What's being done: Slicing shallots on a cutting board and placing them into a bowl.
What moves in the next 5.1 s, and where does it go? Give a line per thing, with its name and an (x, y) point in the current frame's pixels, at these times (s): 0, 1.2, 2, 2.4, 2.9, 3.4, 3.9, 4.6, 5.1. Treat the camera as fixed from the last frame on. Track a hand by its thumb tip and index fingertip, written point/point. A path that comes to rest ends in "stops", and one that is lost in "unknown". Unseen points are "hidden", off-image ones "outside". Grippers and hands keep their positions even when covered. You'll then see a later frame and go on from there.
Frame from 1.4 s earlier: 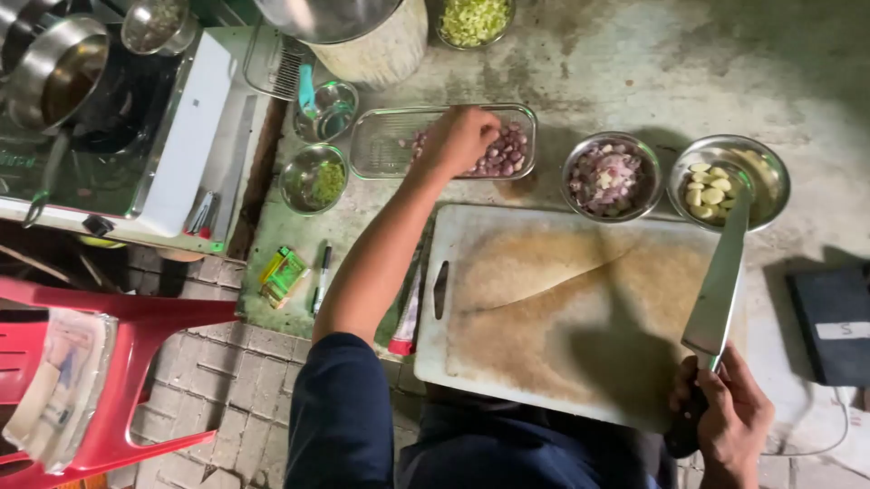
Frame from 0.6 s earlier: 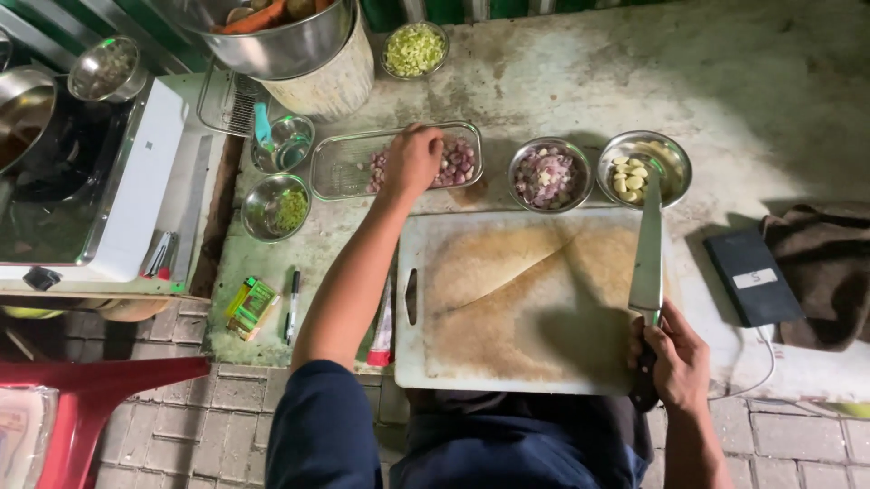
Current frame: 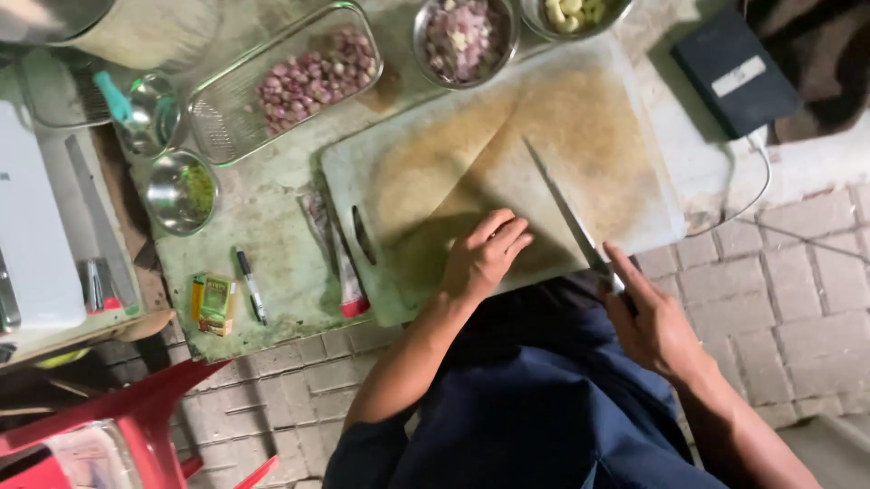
large kitchen knife with black handle: (585, 239) (563, 283) (604, 312) (580, 303) (559, 284) (593, 306) (563, 283) (590, 311) (573, 293)
left hand: (528, 237)/(523, 227) (523, 219)/(523, 219) (532, 222)/(534, 215) (534, 219)/(533, 214) (529, 222)/(529, 217) (535, 223)/(533, 216) (525, 223)/(525, 216) (534, 221)/(534, 218) (524, 222)/(525, 220)
right hand: (611, 301)/(607, 245) (611, 360)/(594, 302) (647, 396)/(635, 335) (624, 378)/(608, 320) (596, 357)/(582, 298) (637, 388)/(622, 328) (602, 357)/(586, 296) (636, 390)/(616, 352) (611, 369)/(596, 308)

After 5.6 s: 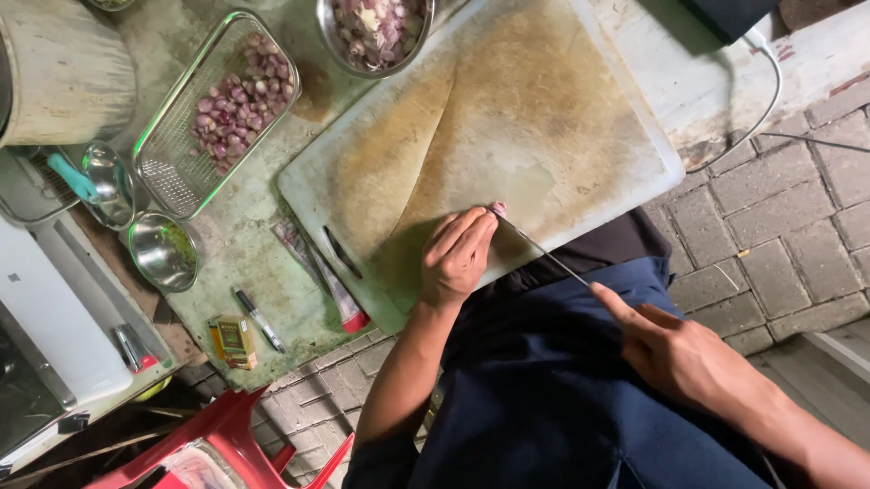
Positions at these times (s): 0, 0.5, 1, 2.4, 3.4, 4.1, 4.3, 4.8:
large kitchen knife with black handle: (571, 272) (574, 274) (553, 257) (574, 265) (582, 278) (563, 269) (567, 272) (554, 265)
left hand: (496, 216)/(493, 216) (492, 218)/(491, 217) (488, 212)/(488, 213) (490, 212)/(490, 211) (489, 212)/(490, 209) (492, 212)/(490, 209) (491, 215)/(490, 211) (474, 214)/(477, 220)
right hand: (629, 347)/(598, 286) (638, 345)/(602, 287) (611, 329)/(578, 267) (636, 329)/(603, 278) (647, 332)/(605, 275) (621, 311)/(583, 261) (627, 320)/(590, 267) (614, 335)/(583, 278)

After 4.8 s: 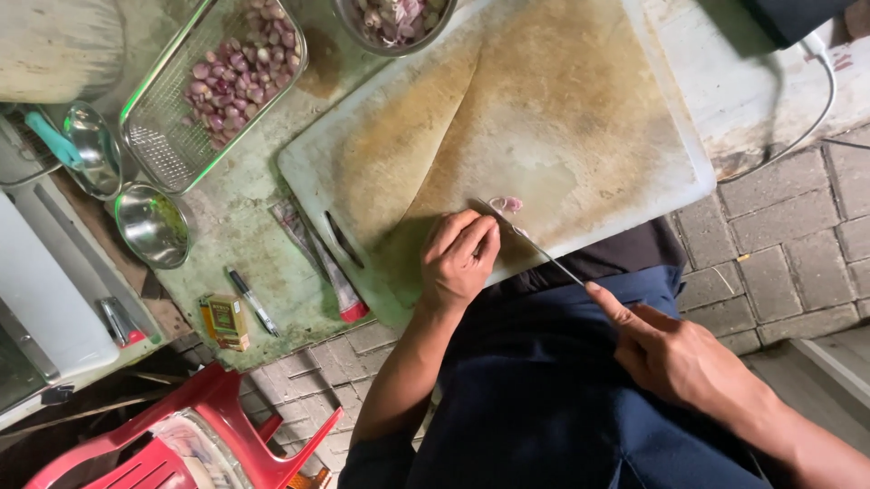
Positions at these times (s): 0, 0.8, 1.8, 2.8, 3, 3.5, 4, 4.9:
large kitchen knife with black handle: (565, 270) (559, 254) (560, 254) (554, 242) (569, 231) (580, 256) (657, 261) (552, 260)
small purple peeled shallot: (506, 206) (507, 215) (508, 207) (507, 226) (506, 215) (497, 220) (501, 217) (494, 199)
left hand: (489, 214)/(493, 222) (491, 223)/(494, 223) (503, 220)/(503, 224) (511, 235)/(509, 240) (504, 220)/(498, 226) (557, 271)/(563, 228) (496, 232)/(494, 212) (506, 211)/(492, 184)
right hand: (622, 346)/(595, 286) (617, 314)/(578, 251) (621, 317)/(583, 255) (613, 297)/(573, 236) (631, 293)/(597, 240) (635, 300)/(599, 280) (696, 318)/(684, 272) (589, 305)/(568, 267)

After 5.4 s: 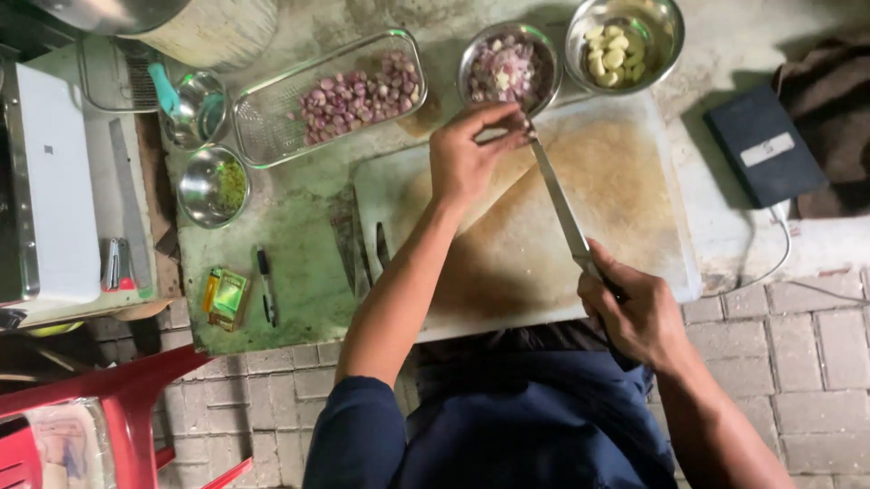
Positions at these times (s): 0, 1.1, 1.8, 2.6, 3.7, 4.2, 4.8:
large kitchen knife with black handle: (575, 238) (645, 255) (632, 266) (638, 262) (647, 222) (600, 297) (590, 319)
left hand: (524, 137)/(512, 105) (563, 156)/(559, 174) (598, 188)/(592, 172) (512, 65)/(512, 67) (401, 106)/(407, 108) (550, 276)/(551, 261) (549, 265)/(557, 266)
right hand: (590, 283)/(587, 249) (672, 305)/(652, 272) (658, 309)/(640, 280) (659, 306)/(644, 283) (651, 267)/(649, 223) (614, 356)/(615, 307) (627, 391)/(613, 340)

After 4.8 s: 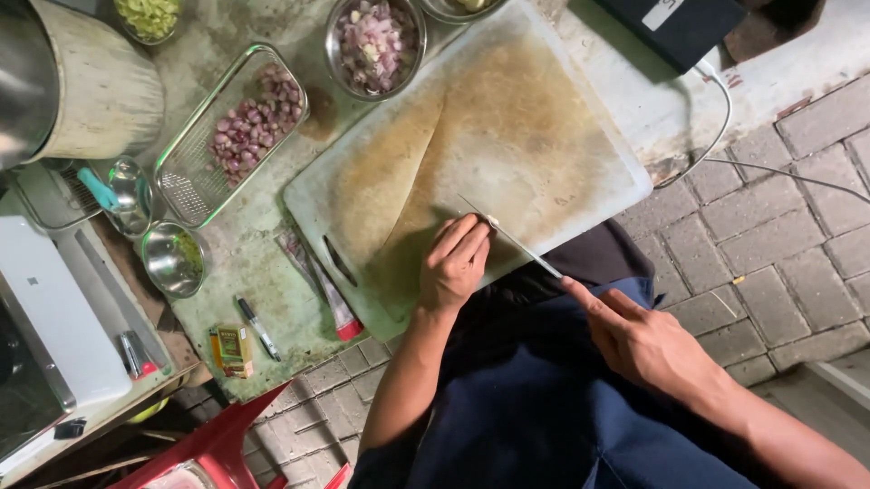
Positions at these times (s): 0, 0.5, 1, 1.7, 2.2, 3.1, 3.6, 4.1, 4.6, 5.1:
large kitchen knife with black handle: (544, 265) (549, 265) (588, 289) (555, 272) (572, 274) (548, 264) (578, 273) (558, 271) (552, 263) (564, 275)
right hand: (603, 323)/(570, 280) (606, 329)/(575, 278) (655, 350)/(619, 327) (615, 337)/(580, 287) (639, 327)/(600, 287) (610, 323)/(571, 275) (640, 330)/(604, 289) (624, 332)/(585, 286) (616, 322)/(576, 273) (636, 335)/(591, 287)

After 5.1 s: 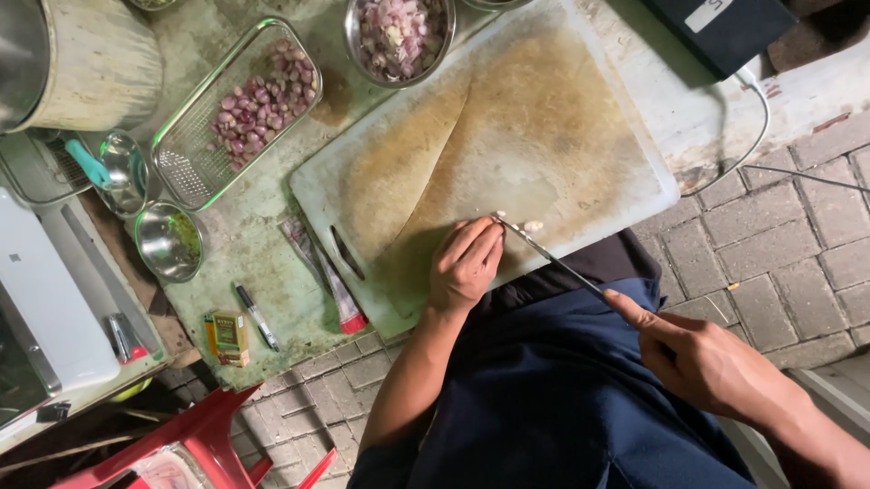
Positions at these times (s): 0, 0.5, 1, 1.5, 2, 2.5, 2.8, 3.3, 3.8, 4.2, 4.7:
large kitchen knife with black handle: (582, 280) (554, 260) (581, 276) (571, 271) (578, 264) (582, 271) (579, 270) (555, 255) (566, 265) (564, 267) (541, 237)
left hand: (500, 224)/(501, 224) (499, 222)/(499, 224) (493, 227)/(495, 227) (492, 224)/(495, 225) (490, 226)/(491, 225) (495, 223)/(499, 217) (497, 221)/(500, 220) (499, 221)/(503, 220) (498, 221)/(501, 224) (496, 223)/(499, 225) (501, 233)/(507, 241)
right hand: (653, 345)/(610, 293) (611, 323)/(574, 267) (656, 338)/(613, 287) (643, 332)/(601, 282) (644, 328)/(603, 271) (647, 336)/(608, 280) (643, 335)/(603, 276) (614, 313)/(575, 257) (627, 323)/(587, 265) (622, 326)/(584, 266) (593, 291)/(555, 235)

